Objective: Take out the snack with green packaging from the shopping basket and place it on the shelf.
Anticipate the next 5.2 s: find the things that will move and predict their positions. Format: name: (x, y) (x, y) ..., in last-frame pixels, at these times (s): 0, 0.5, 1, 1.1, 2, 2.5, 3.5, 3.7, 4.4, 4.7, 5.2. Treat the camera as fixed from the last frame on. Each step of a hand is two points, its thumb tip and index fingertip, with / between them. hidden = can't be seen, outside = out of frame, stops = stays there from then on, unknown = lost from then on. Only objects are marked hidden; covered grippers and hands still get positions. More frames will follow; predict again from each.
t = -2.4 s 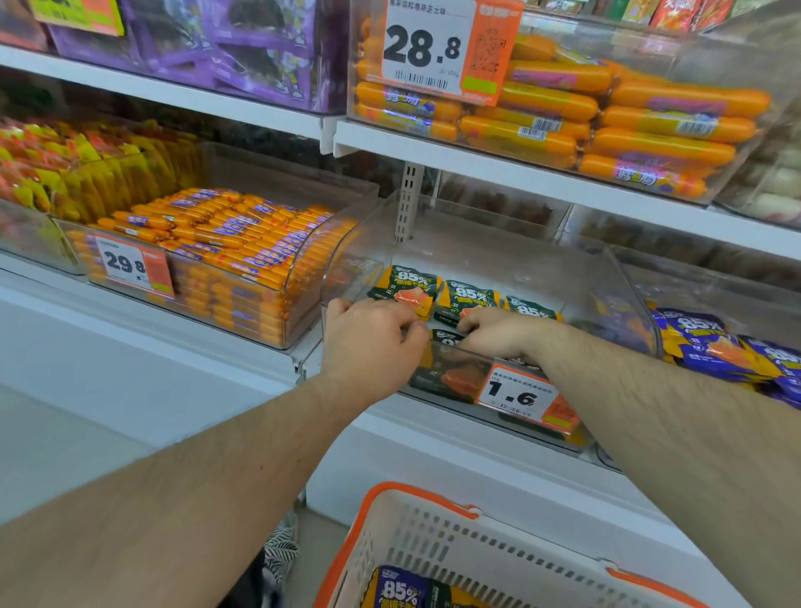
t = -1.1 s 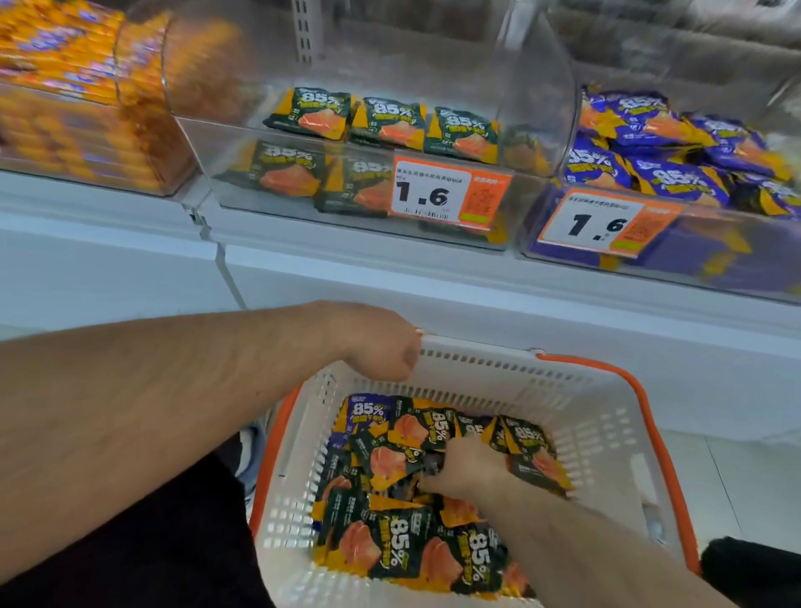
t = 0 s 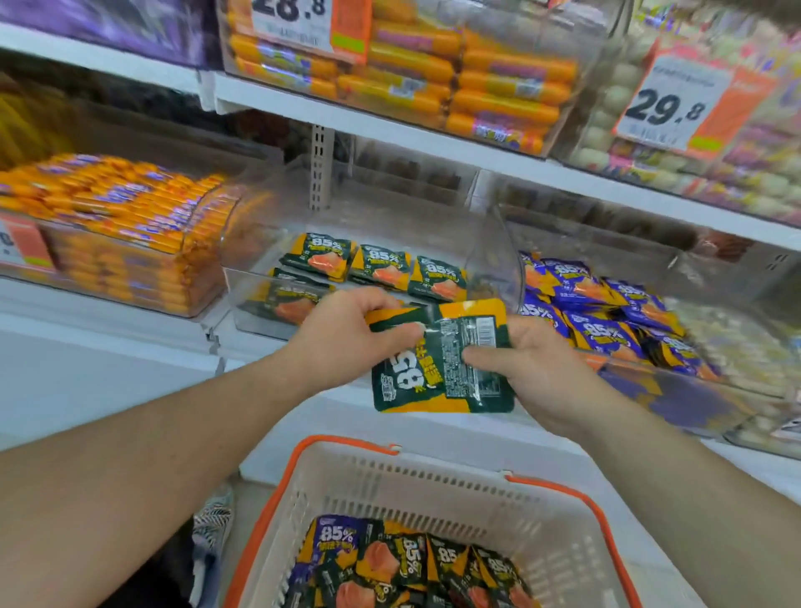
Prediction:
green 85% snack packet: (442, 357) (433, 298) (425, 324) (430, 330) hidden hidden hidden hidden hidden hidden hidden
green 85% snack packet: hidden hidden hidden hidden (480, 591) (475, 591) (363, 322) (351, 277) (319, 249) stops
left hand: (415, 324)/(404, 333) (374, 308)/(377, 298) (373, 312)/(377, 299) (373, 311)/(378, 294) (418, 490)/(412, 500) (429, 483)/(428, 488) (367, 313)/(363, 309) (351, 263)/(341, 264) (306, 264)/(293, 284) (306, 264)/(297, 278) (312, 258)/(310, 238)
right hand: (457, 356)/(442, 347) (458, 285)/(443, 281) (406, 292)/(413, 318) (399, 285)/(412, 306) (463, 506)/(467, 525) (463, 574)/(479, 578) (402, 315)/(390, 318) (385, 280)/(373, 275) (328, 240)/(332, 249) (322, 256)/(322, 261) (344, 251)/(330, 255)

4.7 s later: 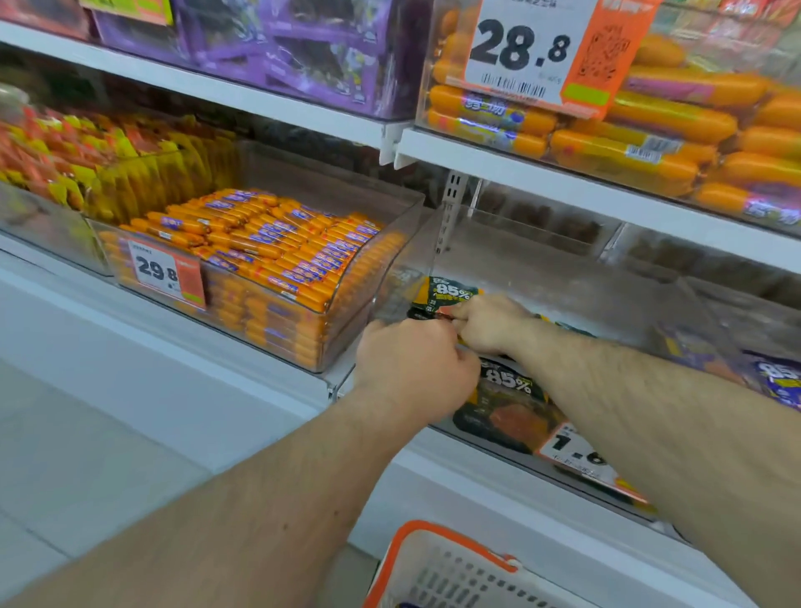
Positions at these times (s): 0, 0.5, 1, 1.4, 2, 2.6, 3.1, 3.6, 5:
green 85% snack packet: hidden hidden hidden outside outside outside outside (631, 486) (516, 322)
left hand: (458, 339)/(443, 354) (468, 335)/(465, 307) (616, 547)/(624, 543) outside outside outside (587, 585)/(591, 574) (487, 291)/(494, 331) (493, 339)/(486, 354)
right hand: (454, 314)/(449, 316) (486, 316)/(466, 316) (710, 524)/(679, 523) outside outside outside (628, 581)/(590, 555) (680, 495)/(636, 471) (494, 342)/(510, 317)

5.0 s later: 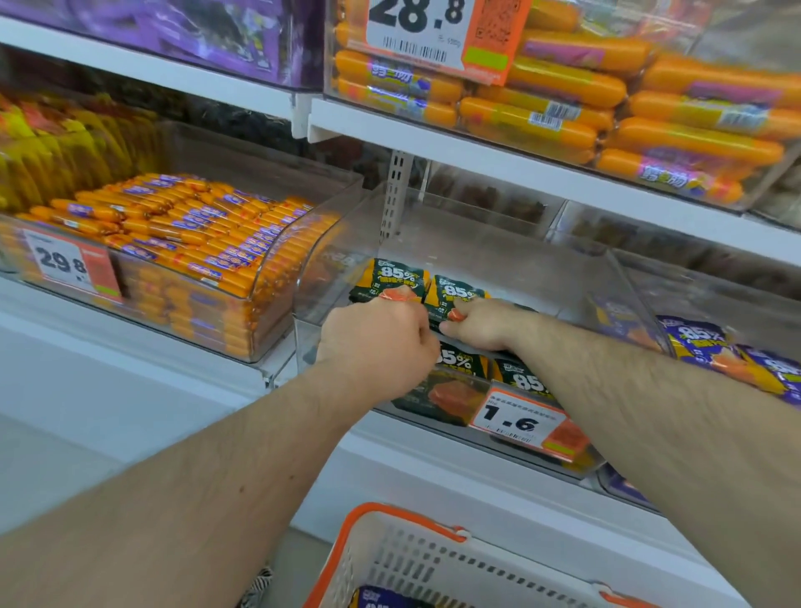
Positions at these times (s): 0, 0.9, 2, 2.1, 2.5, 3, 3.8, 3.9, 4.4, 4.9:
green 85% snack packet: outside outside outside (516, 595) (536, 545) (538, 293) (519, 325) (520, 326) (516, 325) (526, 327)
left hand: (424, 316)/(420, 331) (507, 571)/(503, 581) (489, 584)/(484, 527) (499, 595)/(510, 558) (523, 541)/(549, 535) (475, 339)/(466, 357) (480, 345)/(440, 375) (479, 343)/(439, 373) (480, 346)/(445, 376) (518, 373)/(513, 372)
right hand: (436, 322)/(454, 296) (526, 562)/(531, 585) (531, 585)/outside (538, 565)/(534, 576) (574, 555)/(539, 516) (596, 298)/(576, 303) (516, 350)/(528, 344) (519, 348)/(532, 344) (500, 350)/(509, 324) (521, 314)/(521, 322)

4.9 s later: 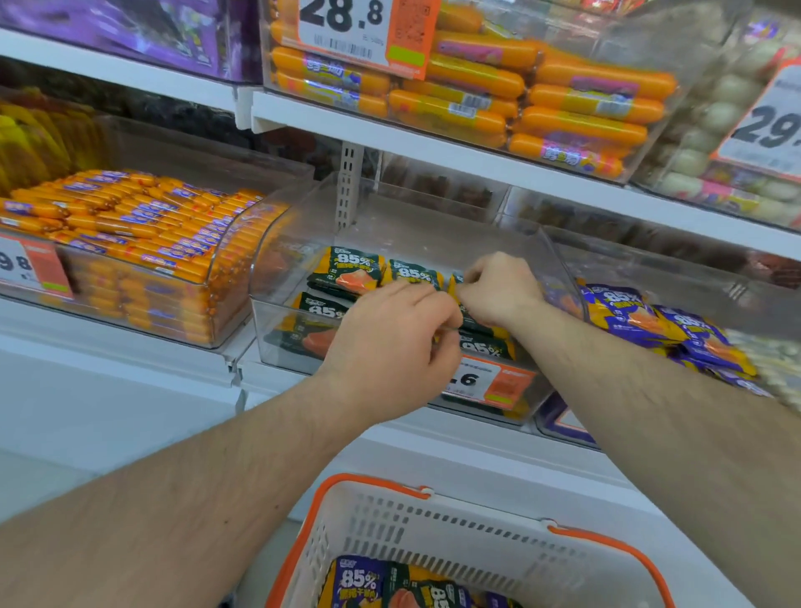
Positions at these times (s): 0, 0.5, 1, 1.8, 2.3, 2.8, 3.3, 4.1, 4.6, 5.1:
green 85% snack packet: outside outside outside (457, 538) (450, 402) (351, 270) (319, 322) stops
green 85% snack packet: outside outside outside outside outside outside outside outside outside (404, 604)
left hand: (452, 330)/(450, 331) (451, 547)/(435, 553) (473, 562)/(469, 567) (445, 516)/(439, 469) (426, 352)/(423, 355) (264, 286)/(285, 261) (244, 274)/(265, 248) (418, 468)/(437, 496) (425, 507)/(423, 518) (405, 497)/(411, 504)
right hand: (465, 287)/(465, 294) (490, 489)/(488, 498) outside (474, 500)/(458, 503) (472, 385)/(456, 382) (369, 258)/(376, 291) (310, 301)/(332, 301) (439, 490)/(437, 495) outside/(421, 563) (401, 604)/(403, 595)

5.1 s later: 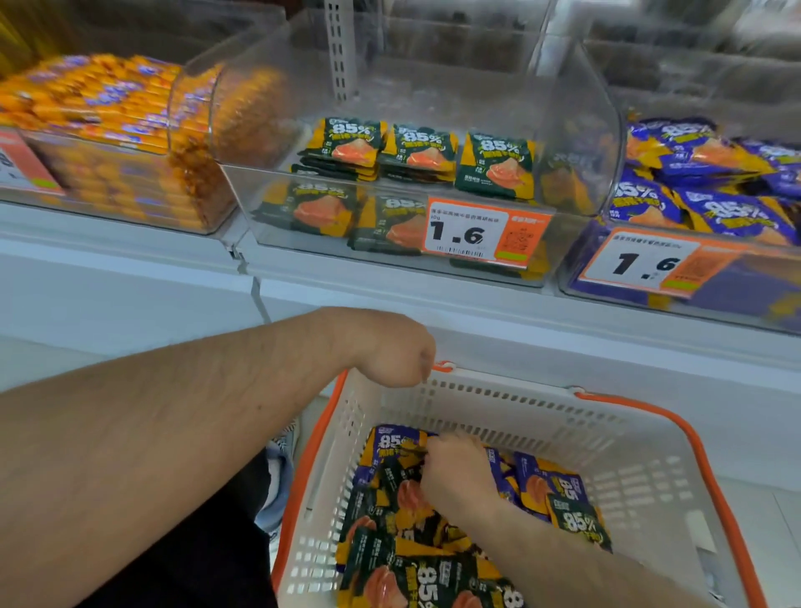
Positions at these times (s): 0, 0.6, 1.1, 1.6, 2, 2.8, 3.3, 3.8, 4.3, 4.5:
green 85% snack packet: (432, 458) (393, 288) (410, 27) (394, 198) (387, 203) (397, 212) stops
green 85% snack packet: (404, 491) (404, 491) (404, 491) (404, 491) (404, 491) (433, 484) (439, 474) (451, 400) (476, 339) (552, 117)
left hand: (415, 363)/(426, 372) (383, 289)/(386, 279) (295, 91)/(302, 90) (314, 152)/(326, 148) (320, 159)/(336, 162) (412, 400)/(399, 403) (414, 398)/(418, 390) (431, 374)/(405, 352) (471, 294)/(467, 291) (411, 111)/(410, 164)
right hand: (428, 457)/(430, 451) (450, 252)/(435, 260) (466, 33)/(460, 77) (421, 177)/(433, 209) (381, 158)/(403, 193) (423, 467)/(427, 459) (417, 502)/(430, 489) (481, 372)/(480, 379) (494, 313)/(480, 306) (552, 152)/(537, 156)

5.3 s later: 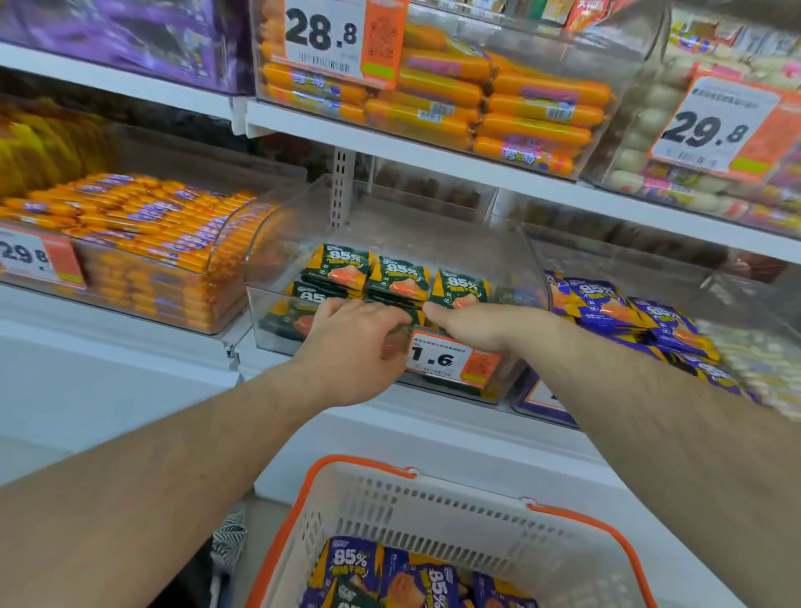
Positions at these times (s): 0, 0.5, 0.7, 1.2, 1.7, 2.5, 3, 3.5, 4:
green 85% snack packet: hidden hidden hidden (396, 598) outside (406, 337) (333, 260) stops
left hand: (406, 338)/(414, 306) (403, 341)/(412, 307) (431, 397)/(441, 381) (392, 508)/(396, 500) (384, 500)/(390, 489) (397, 340)/(411, 337) (316, 239)/(319, 267) (329, 282)/(327, 292) (333, 277)/(333, 284)
right hand: (420, 301)/(444, 310) (427, 308)/(450, 335) (462, 306)/(471, 331) (387, 594)/(392, 602) (382, 575)/(384, 591) (452, 422)/(440, 360) (408, 262)/(392, 240) (347, 275)/(352, 283) (335, 279)/(343, 270)

